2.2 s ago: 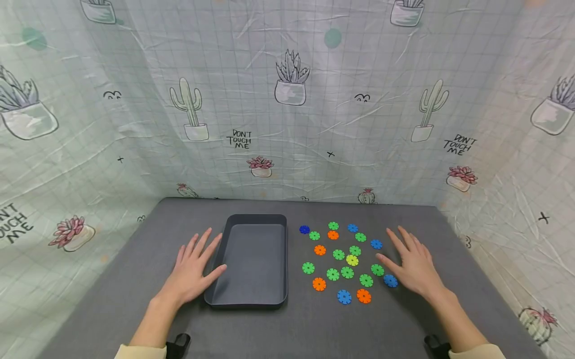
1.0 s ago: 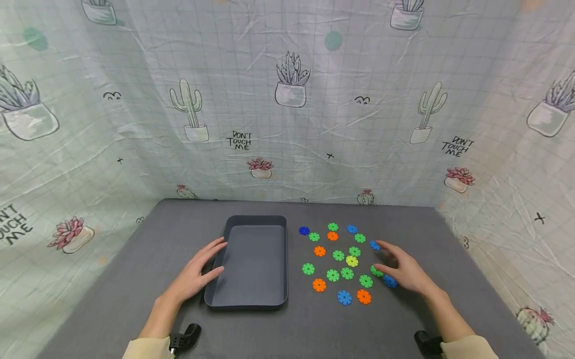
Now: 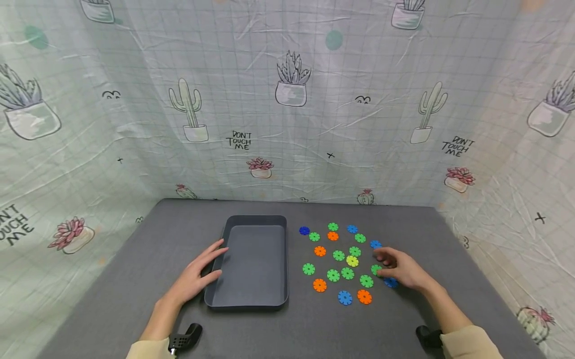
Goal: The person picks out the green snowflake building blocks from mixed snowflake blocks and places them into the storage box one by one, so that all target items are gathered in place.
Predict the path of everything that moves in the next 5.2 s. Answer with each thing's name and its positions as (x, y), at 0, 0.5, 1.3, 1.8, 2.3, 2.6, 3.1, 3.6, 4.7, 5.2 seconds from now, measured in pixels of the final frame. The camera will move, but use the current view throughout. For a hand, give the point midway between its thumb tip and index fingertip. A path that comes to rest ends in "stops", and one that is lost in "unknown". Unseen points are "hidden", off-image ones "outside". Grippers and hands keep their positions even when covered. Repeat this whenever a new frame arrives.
dark gray storage tray: (252, 261) (252, 261) (252, 261) (254, 262) (264, 261) stops
green snowflake block: (376, 270) (376, 270) (377, 270) (377, 269) (377, 270) (375, 265) (359, 254) (331, 240) (289, 231) (272, 225)
left hand: (222, 262) (222, 262) (222, 262) (225, 261) (234, 261) stops
right hand: (374, 264) (374, 268) (374, 271) (374, 271) (374, 268) (373, 264) (358, 251) (332, 238) (290, 230) (271, 224)

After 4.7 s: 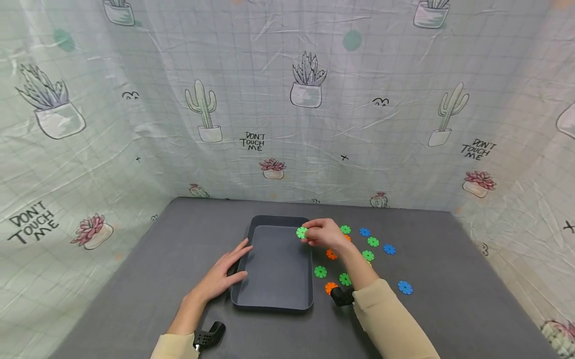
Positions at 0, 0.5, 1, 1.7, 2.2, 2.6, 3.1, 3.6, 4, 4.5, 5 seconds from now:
green snowflake block: (302, 232) (284, 227) (275, 227) (267, 229) (263, 231) stops
right hand: (303, 231) (284, 226) (275, 226) (267, 227) (262, 229) (261, 229) (263, 228) (265, 225) (272, 222) (286, 217) (308, 222)

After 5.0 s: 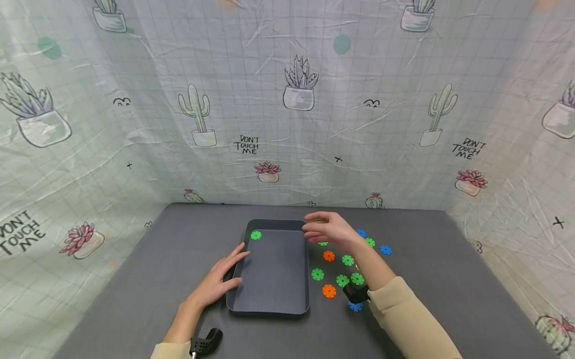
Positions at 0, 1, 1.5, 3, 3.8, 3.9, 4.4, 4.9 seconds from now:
green snowflake block: (376, 287) (376, 287) (376, 287) (376, 287) (378, 286) (380, 285) (378, 281) (367, 269)
right hand: (304, 224) (347, 246) (363, 255) (372, 280) (373, 287) (374, 288) (373, 284) (363, 268)

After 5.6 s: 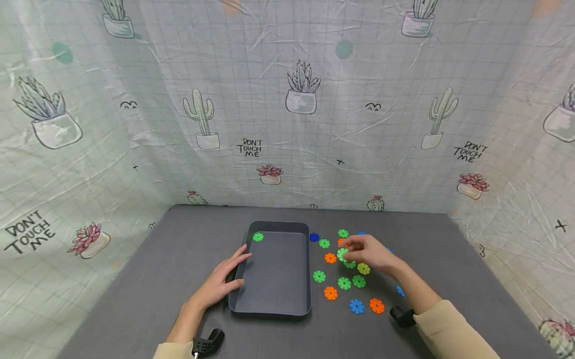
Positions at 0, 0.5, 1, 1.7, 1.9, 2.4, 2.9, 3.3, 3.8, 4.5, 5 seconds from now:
green snowflake block: (343, 254) (325, 243) (309, 236) (286, 231) (280, 230) (271, 235) (262, 240) (261, 245) stops
right hand: (340, 253) (323, 241) (308, 235) (285, 230) (278, 229) (269, 234) (262, 238) (260, 244) (256, 246) (260, 241) (263, 237)

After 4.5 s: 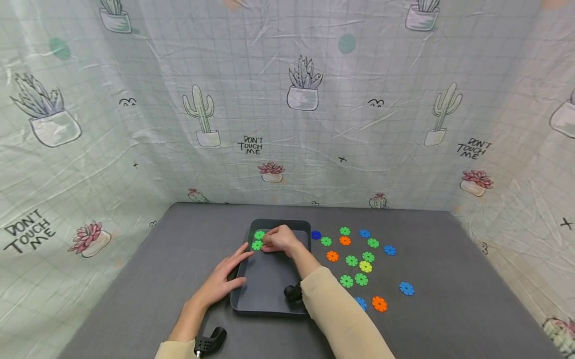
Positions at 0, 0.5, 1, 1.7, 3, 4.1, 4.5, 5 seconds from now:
right hand: (261, 239) (264, 235) (268, 233) (303, 237) (355, 261) (356, 269) (358, 273) (358, 278)

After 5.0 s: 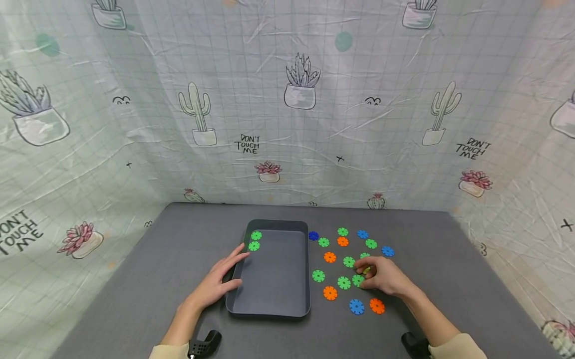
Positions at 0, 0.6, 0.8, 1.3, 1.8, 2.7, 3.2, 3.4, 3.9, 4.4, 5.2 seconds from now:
green snowflake block: (358, 280) (360, 281) (360, 280) (359, 276) (342, 262) (305, 245) (289, 241) (282, 240) (270, 241) (260, 244) (254, 253)
right hand: (357, 279) (356, 282) (357, 282) (355, 276) (339, 261) (305, 244) (288, 239) (281, 238) (270, 239) (260, 242) (254, 252)

